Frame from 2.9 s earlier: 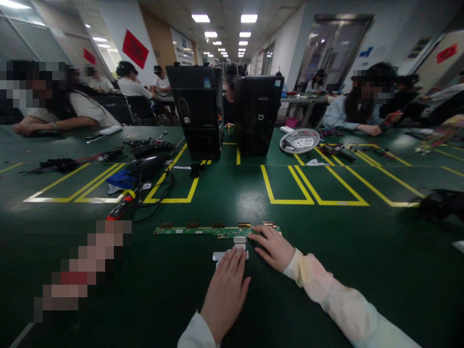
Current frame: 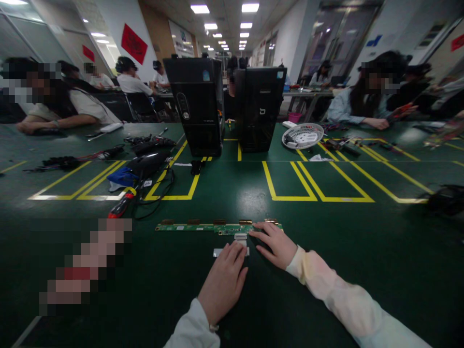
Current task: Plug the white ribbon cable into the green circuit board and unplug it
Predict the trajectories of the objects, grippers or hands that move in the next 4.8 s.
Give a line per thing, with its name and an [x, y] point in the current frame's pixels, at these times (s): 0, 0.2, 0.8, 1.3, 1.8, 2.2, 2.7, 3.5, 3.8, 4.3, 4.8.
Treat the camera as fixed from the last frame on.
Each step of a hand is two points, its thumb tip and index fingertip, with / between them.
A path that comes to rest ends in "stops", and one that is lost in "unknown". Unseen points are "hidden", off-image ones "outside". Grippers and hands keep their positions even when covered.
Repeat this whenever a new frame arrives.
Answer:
white ribbon cable: [219, 253] [218, 253] [224, 270] stops

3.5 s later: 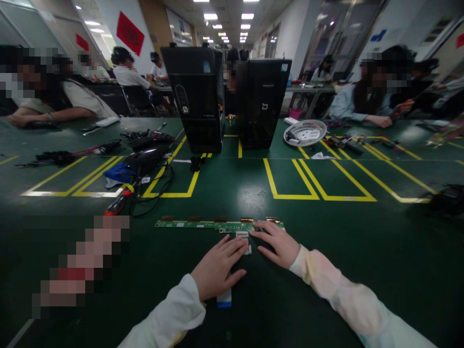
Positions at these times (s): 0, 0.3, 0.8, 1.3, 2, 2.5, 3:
left hand: [245, 273]/[252, 247] [243, 271]/[252, 246] [239, 263]/[252, 247] [244, 269]/[253, 244] [180, 274]/[182, 249] [177, 265]/[174, 244] [177, 264]/[176, 243]
right hand: [260, 248]/[250, 234] [260, 248]/[251, 234] [260, 248]/[251, 234] [260, 247]/[251, 234] [260, 248]/[251, 233] [254, 252]/[241, 241] [253, 266]/[242, 242]

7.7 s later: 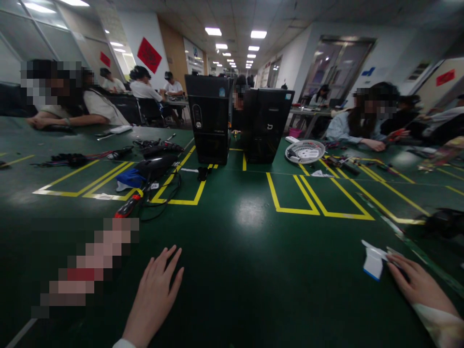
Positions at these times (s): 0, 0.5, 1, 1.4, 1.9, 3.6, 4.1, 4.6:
white ribbon cable: [374, 259] [271, 262] [219, 270] [219, 281] stops
long green circuit board: [399, 233] [399, 233] [399, 233] [399, 233] [399, 233] hidden [339, 229] [286, 214]
right hand: [386, 264]/[379, 256] [289, 259]/[279, 249] [240, 270]/[230, 256] [243, 274]/[231, 263] [362, 231]/[376, 228] unknown

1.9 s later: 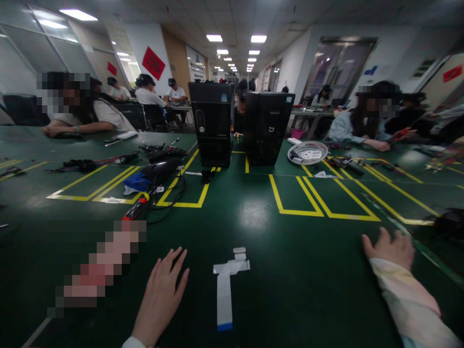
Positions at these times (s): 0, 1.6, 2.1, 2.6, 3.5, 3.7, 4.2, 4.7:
white ribbon cable: [224, 283] [224, 283] [224, 283] [224, 283] [224, 283] [224, 283] [244, 265] [236, 266]
long green circuit board: [406, 237] hidden [343, 231] [289, 216] [236, 231] stops
left hand: [188, 272]/[185, 251] [187, 272]/[185, 251] [188, 272]/[185, 252] [188, 271]/[185, 251] [188, 271]/[185, 251] [190, 272]/[188, 252] [243, 275]/[248, 258] [258, 275]/[261, 255]

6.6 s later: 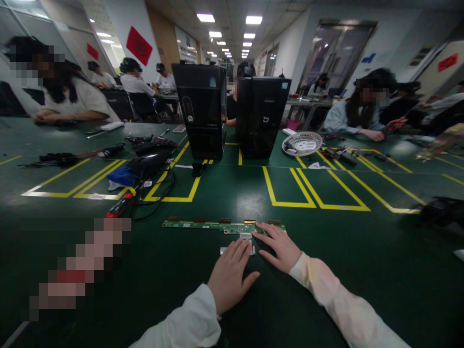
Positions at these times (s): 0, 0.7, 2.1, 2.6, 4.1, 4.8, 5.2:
white ribbon cable: [225, 252] [224, 251] [225, 250] [225, 250] [233, 263] [230, 263] [230, 263]
left hand: [259, 275]/[253, 246] [258, 275]/[253, 244] [256, 271]/[254, 246] [255, 269]/[255, 246] [242, 269]/[245, 244] [202, 269]/[201, 247] [202, 267]/[202, 246]

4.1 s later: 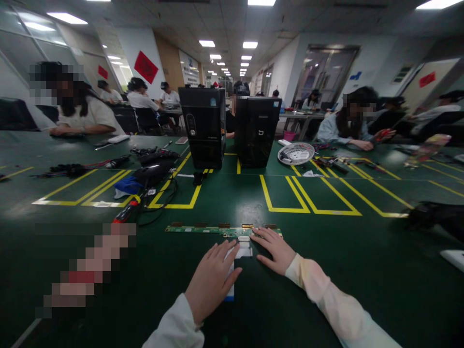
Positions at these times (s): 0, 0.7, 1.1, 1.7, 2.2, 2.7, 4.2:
white ribbon cable: [232, 265] [229, 266] [229, 266] [229, 266] [253, 257] [301, 246] [356, 226]
long green circuit board: [224, 231] [224, 230] [223, 230] [223, 230] [259, 228] [320, 239] [384, 232]
left hand: [240, 269]/[242, 246] [202, 271]/[202, 250] stops

